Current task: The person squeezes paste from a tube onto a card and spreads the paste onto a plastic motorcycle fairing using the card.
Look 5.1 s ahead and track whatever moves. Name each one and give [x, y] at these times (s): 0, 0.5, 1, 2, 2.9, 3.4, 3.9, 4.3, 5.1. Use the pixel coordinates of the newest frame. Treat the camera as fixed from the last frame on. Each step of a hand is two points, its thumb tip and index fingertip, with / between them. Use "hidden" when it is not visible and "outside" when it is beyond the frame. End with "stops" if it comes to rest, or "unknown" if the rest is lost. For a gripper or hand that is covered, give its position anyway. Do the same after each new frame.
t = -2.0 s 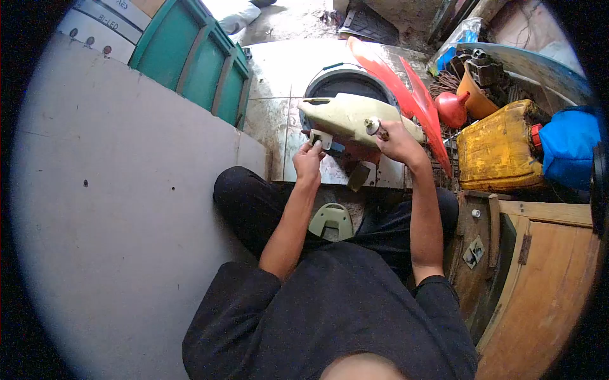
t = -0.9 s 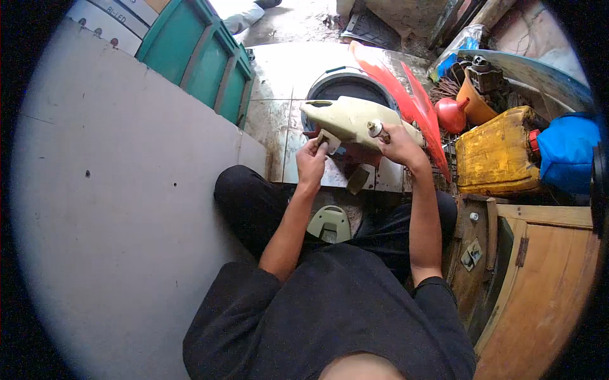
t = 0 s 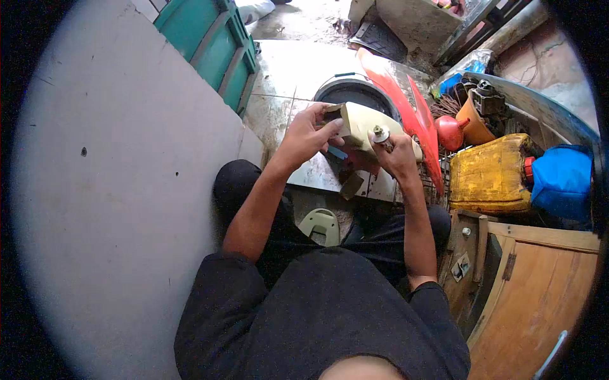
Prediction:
small paste-smeared card: [338, 119] [347, 125] [352, 133] [348, 134] [330, 148] [333, 144] [335, 141] [344, 144] [331, 145]
red paste tube: [383, 139] [378, 143] [373, 146] [368, 148] [400, 135] [397, 138] [389, 145] stops
left hand: [341, 123]/[341, 114] [349, 126]/[351, 117] [354, 131]/[357, 128] [350, 134]/[353, 131] [330, 147]/[330, 147] [332, 143]/[333, 143] [340, 139]/[342, 138] [343, 140]/[344, 138] [334, 145]/[335, 141]
right hand: [369, 139]/[379, 142] [365, 144]/[370, 143] [360, 147]/[366, 146] [359, 150]/[366, 143] [390, 128]/[389, 132] [387, 126]/[384, 134] [378, 131]/[379, 140] stops

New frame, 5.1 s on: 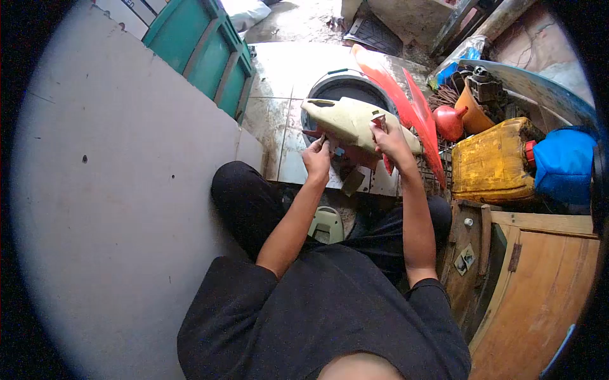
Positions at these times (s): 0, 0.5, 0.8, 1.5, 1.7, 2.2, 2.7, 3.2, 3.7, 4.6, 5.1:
small paste-smeared card: [326, 142] [329, 141] [330, 140] [320, 135] [317, 138] [323, 135] [319, 128] [324, 135] [325, 133] [321, 129] [335, 128]
left hand: [329, 141]/[329, 137] [331, 139]/[330, 134] [334, 139]/[332, 134] [319, 135]/[319, 131] [321, 138]/[320, 135] [328, 134]/[326, 130] [318, 129]/[319, 126] [324, 133]/[326, 133] [327, 132]/[329, 129] [317, 127]/[320, 125] [337, 126]/[339, 126]

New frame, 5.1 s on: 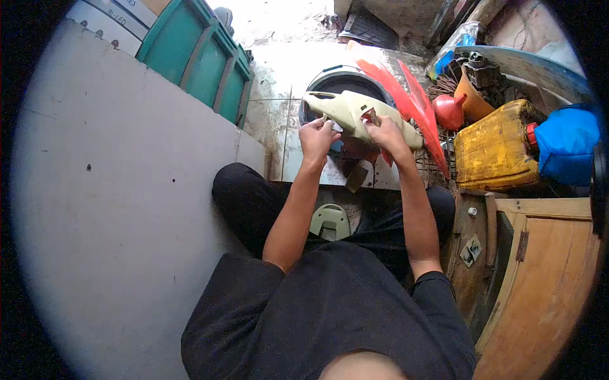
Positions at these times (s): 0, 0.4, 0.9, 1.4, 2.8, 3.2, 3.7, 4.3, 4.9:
small paste-smeared card: [330, 123] [316, 129] [323, 130] [334, 130] [331, 138] [320, 144] [320, 146] [282, 75] [294, 120]
red paste tube: [377, 131] [378, 131] [379, 131] [379, 132] [380, 131] [385, 131] [384, 141] [392, 146] [381, 157]
left hand: [332, 121]/[334, 122] [314, 129]/[316, 127] [324, 128]/[327, 127] [334, 128]/[335, 123] [328, 141]/[328, 135] [316, 147]/[318, 142] [317, 147]/[318, 142] [278, 81]/[284, 76] [291, 120]/[295, 115]
right hand: [364, 122]/[369, 125] [366, 122]/[370, 122] [366, 122]/[371, 119] [365, 123]/[372, 120] [366, 123]/[373, 126] [369, 121]/[374, 121] [367, 119]/[364, 125] [392, 131]/[386, 130] [393, 129]/[371, 150]

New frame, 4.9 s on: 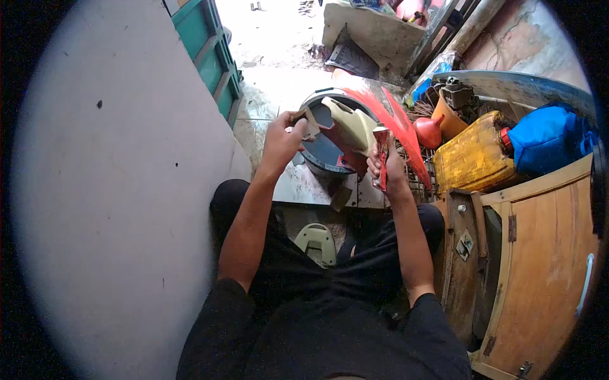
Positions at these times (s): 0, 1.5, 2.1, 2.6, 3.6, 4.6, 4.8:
small paste-smeared card: [306, 121] [339, 141] [339, 140] [340, 140] [336, 145] [324, 125] [324, 127]
red paste tube: [383, 159] [357, 170] [356, 172] [354, 170] [354, 165] [375, 146] [374, 144]
left hand: [305, 119]/[306, 117] [337, 149]/[336, 139] [339, 147]/[339, 137] [341, 147]/[340, 135] [339, 145]/[338, 143] [328, 125]/[328, 123] [328, 127]/[327, 127]
right hand: [393, 134]/[374, 152] [353, 172]/[359, 154] [352, 175]/[355, 160] [353, 172]/[358, 157] [368, 155]/[363, 175] [389, 122]/[371, 144] [387, 121]/[372, 145]

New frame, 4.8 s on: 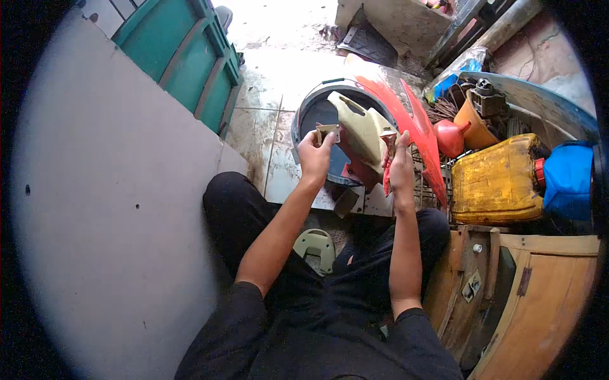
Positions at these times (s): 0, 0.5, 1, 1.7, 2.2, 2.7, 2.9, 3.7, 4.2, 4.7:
small paste-smeared card: [328, 133] [330, 133] [334, 133] [349, 140] [330, 137] [336, 133] [339, 133] [347, 138] [336, 130] [339, 126]
left hand: [333, 134]/[331, 133] [334, 131]/[337, 133] [338, 132]/[340, 133] [352, 139]/[349, 140] [333, 140]/[332, 139] [336, 131]/[336, 133] [338, 130]/[339, 133] [347, 136]/[348, 133] [335, 126]/[335, 131] [344, 122]/[342, 129]
right hand: [408, 136]/[385, 162] [409, 130]/[384, 139] [406, 127]/[379, 137] [405, 128]/[379, 137] [405, 129]/[382, 140] [404, 127]/[380, 138] [403, 128]/[380, 141] [406, 129]/[379, 135] [405, 129]/[378, 137] [399, 131]/[380, 140]

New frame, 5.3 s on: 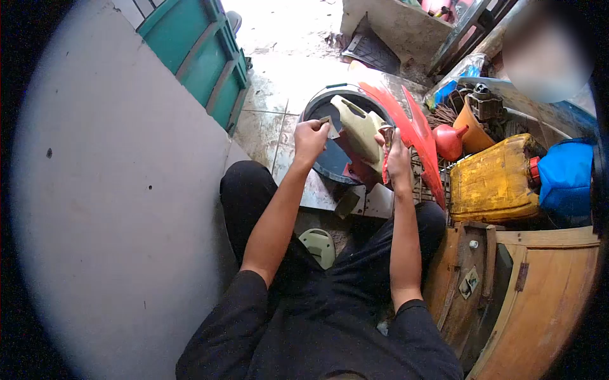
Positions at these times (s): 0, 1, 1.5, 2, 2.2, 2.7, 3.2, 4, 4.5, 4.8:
small paste-smeared card: [329, 126] [340, 126] [341, 128] [340, 139] [341, 138] [343, 134] [352, 149] [361, 143] [334, 144] [337, 143]
left hand: [328, 123]/[328, 130] [340, 122]/[343, 123] [341, 125]/[339, 123] [339, 139]/[337, 136] [341, 136]/[338, 134] [347, 136]/[346, 135] [352, 151]/[350, 149] [362, 146]/[362, 138] [332, 142]/[332, 141] [336, 142]/[336, 139]

